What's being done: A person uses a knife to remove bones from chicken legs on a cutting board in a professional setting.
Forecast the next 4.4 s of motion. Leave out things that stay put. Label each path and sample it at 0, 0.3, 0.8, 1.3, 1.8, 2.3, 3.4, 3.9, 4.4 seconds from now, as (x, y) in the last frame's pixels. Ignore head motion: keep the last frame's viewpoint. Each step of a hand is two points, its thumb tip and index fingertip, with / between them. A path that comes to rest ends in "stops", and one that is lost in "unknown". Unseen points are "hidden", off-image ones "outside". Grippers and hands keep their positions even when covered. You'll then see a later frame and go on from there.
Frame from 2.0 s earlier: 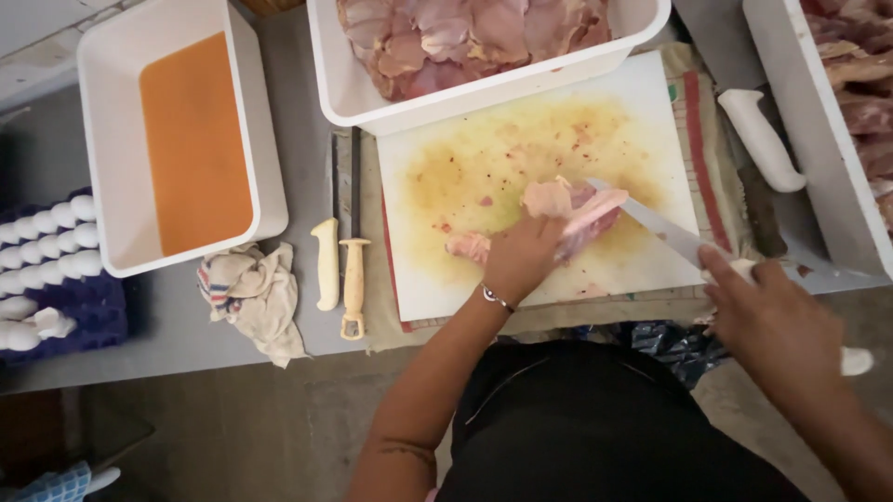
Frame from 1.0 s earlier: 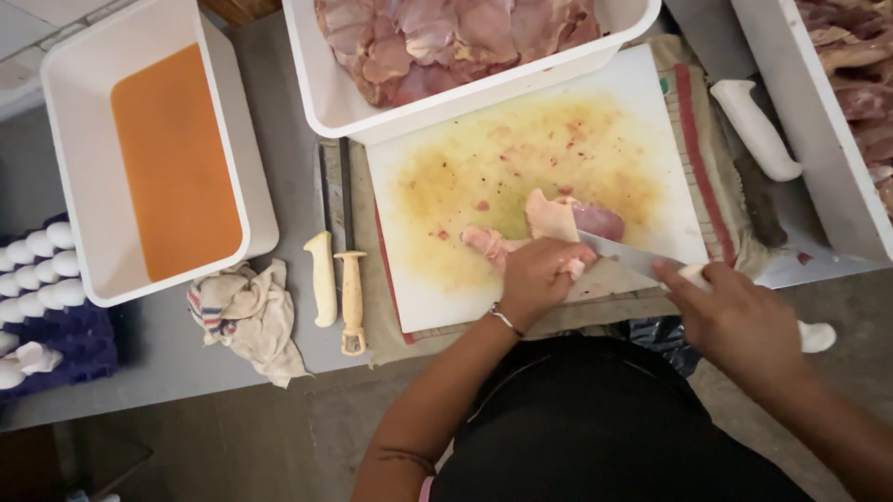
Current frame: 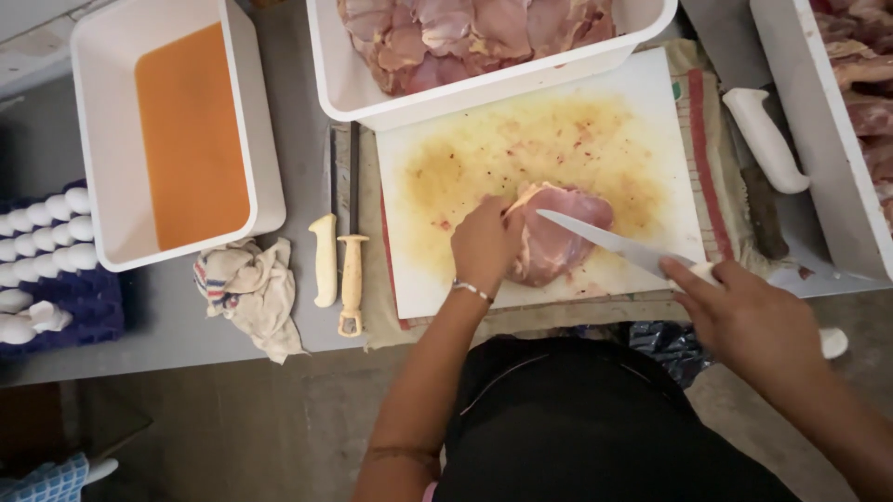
large white-handled knife: (667, 265) (651, 253) (577, 237) (747, 108) (688, 263) (667, 261) (612, 250) (611, 279) (617, 186)
raw chicken leg: (555, 233) (554, 232) (557, 233) (547, 238) (545, 235) (540, 241) (547, 232) (524, 225) (523, 226)
piece of chicken skin: hidden hidden hidden hidden hidden hidden hidden (423, 244) (447, 239)
left hand: (518, 209)/(514, 233) (522, 227)/(522, 219) (568, 249)/(539, 201) (515, 233)/(511, 239) (523, 204)/(500, 219) (502, 231)/(480, 243) (512, 223)/(524, 218) (390, 235)/(396, 226) (456, 250)/(460, 251)
right hand: (681, 300)/(668, 265) (672, 288)/(646, 251) (619, 258)/(590, 230) (804, 140)/(786, 123) (703, 295)/(704, 279) (659, 267)/(627, 230) (586, 243)/(562, 250) (651, 286)/(629, 278) (622, 238)/(597, 207)

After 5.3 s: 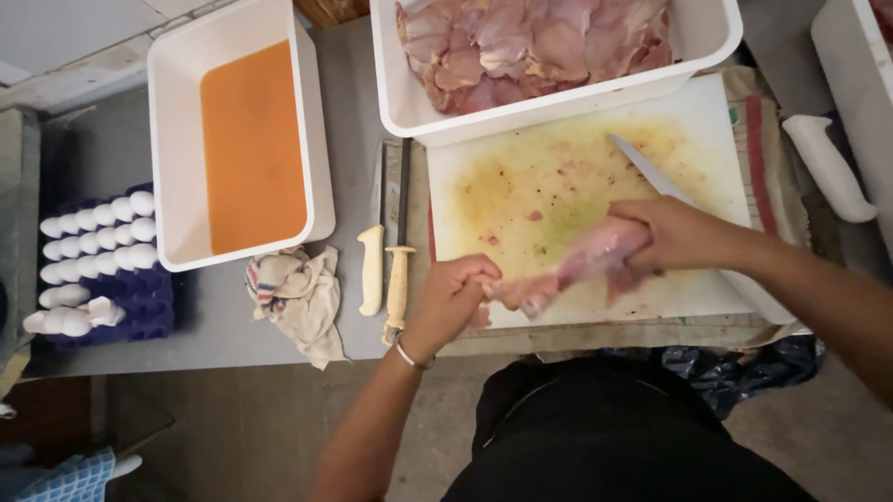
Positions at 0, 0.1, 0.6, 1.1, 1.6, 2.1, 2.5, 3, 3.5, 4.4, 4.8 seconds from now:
large white-handled knife: (673, 192) (673, 192) (696, 213) (725, 257) (684, 312) (639, 326) (654, 324) (615, 339) (539, 309) (666, 401) (855, 496)
raw chicken leg: (597, 251) (589, 234) (580, 198) (588, 206) (590, 198) (584, 205) (582, 204) (583, 203) (587, 221) stops
piece of chicken skin: (502, 291) (505, 275) (508, 258) (536, 271) (532, 270) (519, 264) (524, 268) (527, 267) (543, 281) (530, 245) outside
left hand: (475, 278)/(498, 292) (478, 273)/(496, 281) (487, 258)/(498, 245) (557, 243)/(548, 253) (556, 239)/(564, 241) (518, 228)/(524, 232) (522, 282)/(531, 249) (537, 293)/(524, 255) (604, 240)/(597, 241) (575, 232)/(564, 243) outside
right hand: (618, 275)/(607, 255) (603, 239)/(604, 216) (720, 271)/(747, 221) (744, 320)/(736, 266) (680, 325)/(656, 283) (639, 328)/(611, 298) (668, 337)/(649, 293) (617, 347)/(602, 308) (551, 293)/(533, 273) (650, 399)/(646, 351) (716, 442)/(715, 389)

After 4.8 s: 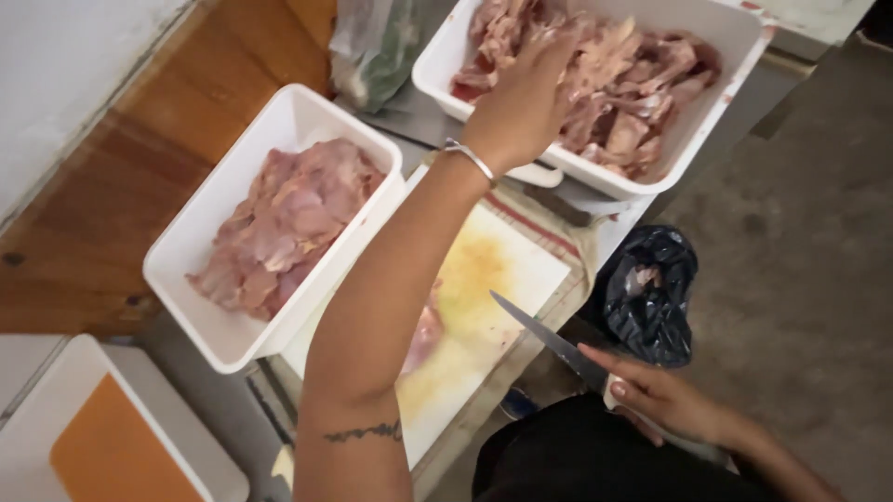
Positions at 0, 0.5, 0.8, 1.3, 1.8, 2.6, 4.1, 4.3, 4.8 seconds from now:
large white-handled knife: (600, 379) (639, 288) (604, 283) (583, 307) (505, 341) (445, 353) (517, 298) (523, 322) (475, 345)
raw chicken leg: (424, 332) (407, 297) (412, 306) (453, 282) (454, 284) (400, 292) (407, 307) (413, 312) (414, 304)
left hand: (564, 89)/(581, 35) (427, 337)/(393, 326) (436, 367)/(430, 365) (426, 356)/(417, 347) (449, 355)/(436, 366) (416, 361)/(424, 378) (416, 356)/(453, 373) (396, 378)/(406, 390) (415, 346)/(397, 341)
right hand: (611, 387)/(583, 348) (656, 300)/(631, 260) (622, 291)/(587, 254) (605, 322)/(566, 286) (533, 355)/(494, 333) (477, 368)/(438, 347) (538, 318)/(521, 288) (541, 338)/(551, 339) (514, 371)/(471, 336)

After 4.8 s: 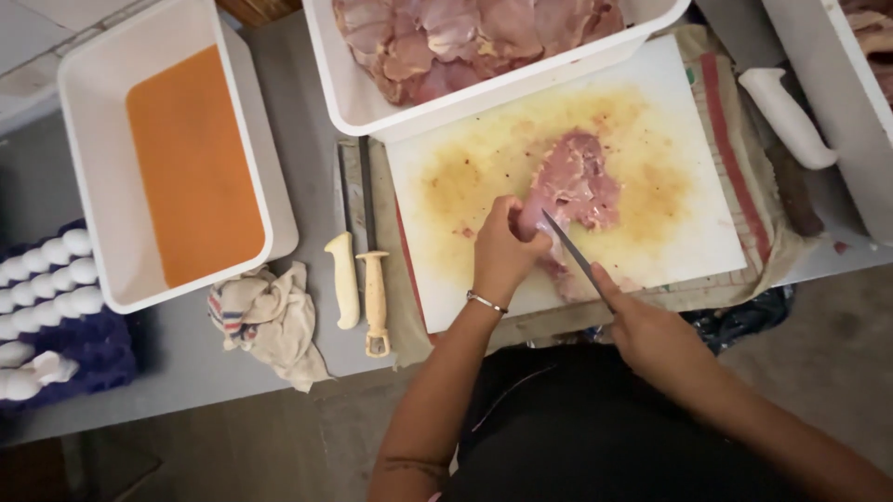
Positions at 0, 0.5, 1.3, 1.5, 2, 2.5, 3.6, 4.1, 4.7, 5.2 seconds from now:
large white-handled knife: (593, 276) (592, 289) (605, 284) (598, 278) (606, 288) (583, 272) (645, 265) (581, 241) (618, 265) (593, 258)
raw chicken leg: (567, 195) (568, 196) (565, 205) (564, 203) (564, 203) (565, 201) (554, 223) (556, 219) (568, 226) (574, 225)
left hand: (541, 238)/(524, 220) (541, 246)/(525, 230) (542, 250)/(523, 236) (542, 251)/(529, 237) (541, 250)/(530, 235) (540, 252)/(530, 232) (589, 309)/(591, 296) (536, 250)/(540, 243) (542, 250)/(536, 246) (550, 257)/(554, 251)
right hand: (619, 326)/(594, 264) (614, 353)/(598, 283) (669, 342)/(611, 282) (682, 347)/(608, 280) (673, 363)/(616, 289) (657, 347)/(585, 273) (695, 318)/(651, 261) (661, 287)/(590, 243) (727, 312)/(629, 266) (689, 312)/(600, 256)

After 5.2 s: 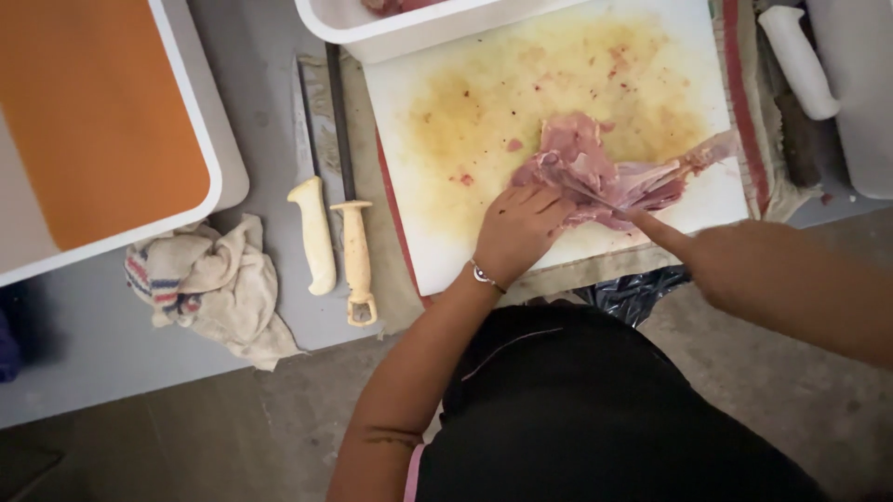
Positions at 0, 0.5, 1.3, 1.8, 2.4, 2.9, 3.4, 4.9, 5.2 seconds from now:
large white-handled knife: (625, 212) (757, 268) (732, 187) (672, 130) (670, 154) (689, 167) (689, 197) (770, 327) (759, 331)
raw chicken leg: (597, 176) (595, 175) (597, 174) (585, 169) (582, 175) (584, 175) (580, 178) (611, 216) (616, 221)
left hand: (570, 211)/(575, 204) (572, 177)/(576, 169) (605, 197)/(606, 180) (596, 193)/(597, 182) (599, 208)/(591, 182) (591, 207)/(587, 185) (588, 211)/(581, 187) (624, 181)/(639, 158) (630, 231)/(638, 200)
right hand: (733, 269)/(632, 210) (807, 301)/(744, 234) (770, 241)/(736, 176) (744, 116)/(627, 121) (768, 156)/(607, 144) (774, 180)/(637, 157) (754, 215)/(640, 176) (759, 332)/(767, 258) (749, 332)/(754, 267)

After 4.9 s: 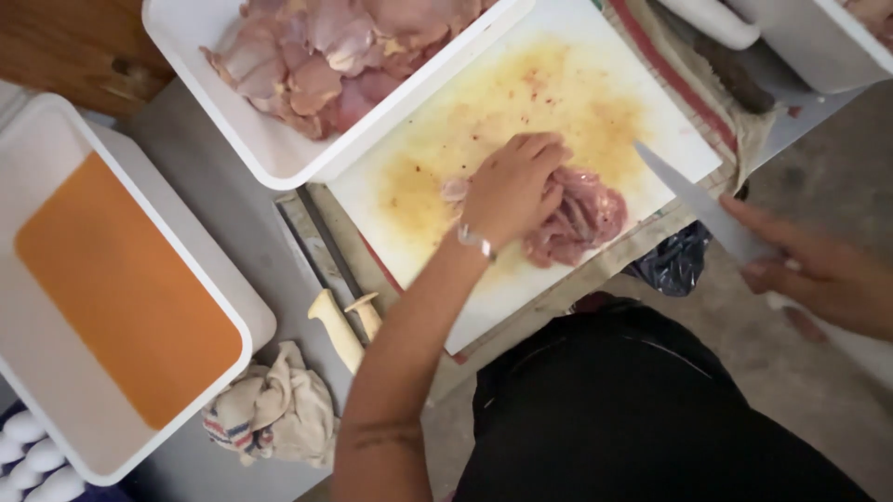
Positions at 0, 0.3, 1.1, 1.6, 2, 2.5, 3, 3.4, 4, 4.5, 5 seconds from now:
large white-handled knife: (760, 258) (758, 264) (665, 197) (648, 200) (626, 196) (637, 209) (664, 217) (636, 214) (641, 219) (735, 246) (725, 232)
raw chicken leg: (569, 216) (576, 220) (547, 163) (555, 167) (563, 170) (573, 169) (565, 176) (573, 177) (577, 197) (641, 151) (647, 143)
left hand: (564, 185)/(569, 158) (593, 222)/(582, 196) (524, 192)/(510, 184) (534, 199)/(514, 192) (542, 215)/(524, 197) (554, 218)/(543, 208) (545, 220)/(525, 228) (555, 222)/(542, 229) (555, 258)/(567, 257) (688, 176)/(674, 182) (678, 176)/(670, 169)
right hand: (751, 268)/(729, 195) (746, 269)/(726, 206) (687, 232)/(657, 182) (690, 231)/(641, 191) (713, 213)/(626, 193) (736, 230)/(640, 209) (778, 246)/(669, 215) (731, 239)/(638, 210) (709, 250)/(645, 213) (734, 274)/(728, 240) (746, 281)/(738, 227)

